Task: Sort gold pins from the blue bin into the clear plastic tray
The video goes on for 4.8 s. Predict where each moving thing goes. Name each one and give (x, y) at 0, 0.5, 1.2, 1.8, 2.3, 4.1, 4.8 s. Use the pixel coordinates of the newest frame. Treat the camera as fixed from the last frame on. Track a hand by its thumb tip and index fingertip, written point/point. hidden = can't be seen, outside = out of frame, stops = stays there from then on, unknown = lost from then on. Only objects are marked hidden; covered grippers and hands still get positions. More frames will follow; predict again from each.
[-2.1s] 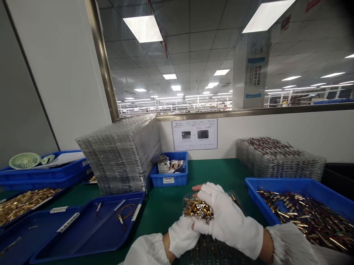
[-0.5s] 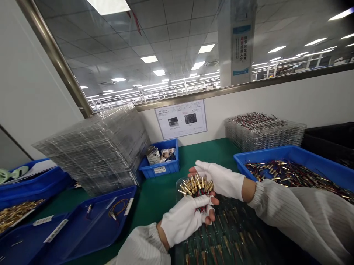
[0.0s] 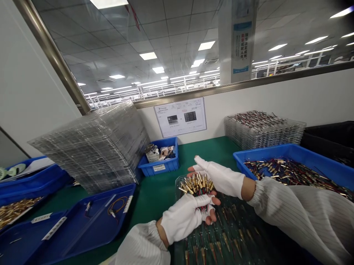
bunch of gold pins with wires: (197, 185) (199, 188) (199, 190) (199, 194) (194, 191) (188, 191) (188, 197)
left hand: (209, 196)/(215, 196) (214, 199)/(219, 201) (215, 203)/(220, 201) (216, 202)/(222, 209) (216, 203)/(224, 213) unknown
right hand: (200, 158)/(190, 171) (195, 172)/(189, 172) (193, 170)/(185, 181) (194, 190)/(184, 185) (191, 201)/(181, 185) (188, 210)/(179, 183) (188, 214)/(179, 189)

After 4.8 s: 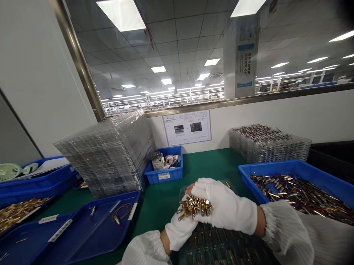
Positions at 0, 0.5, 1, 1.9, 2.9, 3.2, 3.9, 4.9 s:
bunch of gold pins with wires: (195, 207) (198, 211) (196, 200) (189, 187) (182, 182) (181, 180) (194, 184) (192, 185)
right hand: (195, 223)/(187, 198) (199, 219)/(184, 198) (198, 218)/(188, 188) (202, 185)/(200, 184) (196, 188)/(194, 186) (201, 183)/(199, 184) unknown

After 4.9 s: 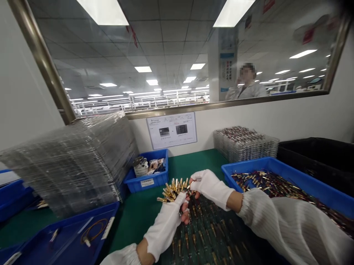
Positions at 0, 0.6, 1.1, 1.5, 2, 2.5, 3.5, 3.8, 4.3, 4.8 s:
gold pin with wires: hidden hidden hidden hidden (196, 181) (206, 167) (215, 204) (215, 203) (212, 203) (215, 201)
left hand: (185, 190)/(187, 200) (185, 192)/(188, 201) (187, 193)/(186, 198) (186, 194)/(187, 203) (187, 195)/(186, 206) (186, 195)/(188, 204) (186, 194)/(190, 202) (188, 195)/(191, 204) (191, 197)/(195, 205) (190, 197)/(195, 205)
right hand: (193, 187)/(190, 187) (196, 185)/(192, 183) (191, 194)/(188, 180) (190, 192)/(188, 180) (196, 186)/(193, 185) (208, 172)/(205, 171) (219, 201)/(216, 204) (220, 203)/(218, 207) (218, 203)/(216, 205) (222, 204)/(219, 206)

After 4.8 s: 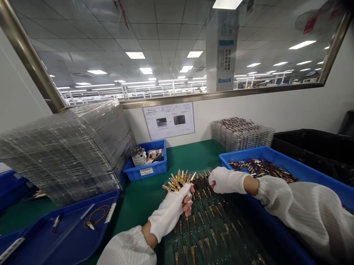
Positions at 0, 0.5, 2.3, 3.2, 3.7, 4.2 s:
bunch of gold pins with wires: (179, 182) (181, 185) (187, 219) (184, 179) (180, 179) (165, 171)
left hand: (189, 183)/(193, 191) (192, 187)/(195, 197) (195, 216)/(191, 212) (190, 183)/(188, 188) (188, 180)/(186, 190) (176, 172)/(172, 179)
right hand: (218, 189)/(216, 191) (202, 174)/(203, 179) (186, 243)/(165, 203) (194, 168)/(184, 164) (186, 183)/(184, 175) unknown

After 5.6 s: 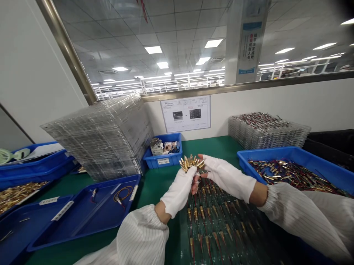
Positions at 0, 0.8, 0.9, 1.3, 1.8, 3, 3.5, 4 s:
bunch of gold pins with wires: (191, 163) (190, 164) (188, 163) (183, 161) (185, 162) (196, 168) stops
gold pin with wires: hidden (205, 163) (207, 159) (203, 197) (216, 210) hidden hidden hidden
left hand: (198, 167)/(196, 175) (199, 168)/(195, 172) (197, 167)/(193, 171) (192, 164)/(190, 168) (194, 164)/(195, 169) (203, 172)/(200, 179) (204, 173)/(201, 179) (201, 174)/(198, 178)
right hand: (203, 162)/(197, 156) (206, 164)/(205, 164) (209, 159)/(209, 159) (211, 199)/(211, 204) (214, 199)/(221, 205) (206, 172)/(202, 164) (209, 170)/(203, 161) (210, 167)/(209, 167)

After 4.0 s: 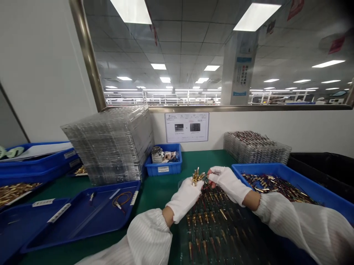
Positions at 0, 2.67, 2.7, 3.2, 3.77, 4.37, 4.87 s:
bunch of gold pins with wires: (197, 177) (220, 216) (216, 215) (221, 209) (210, 185) (204, 178) (213, 187)
right hand: (210, 175)/(209, 176) (212, 230)/(206, 216) (212, 229)/(205, 216) (215, 224)/(208, 211) (219, 188)/(218, 190) (240, 196)/(242, 198) (224, 199)/(214, 184)

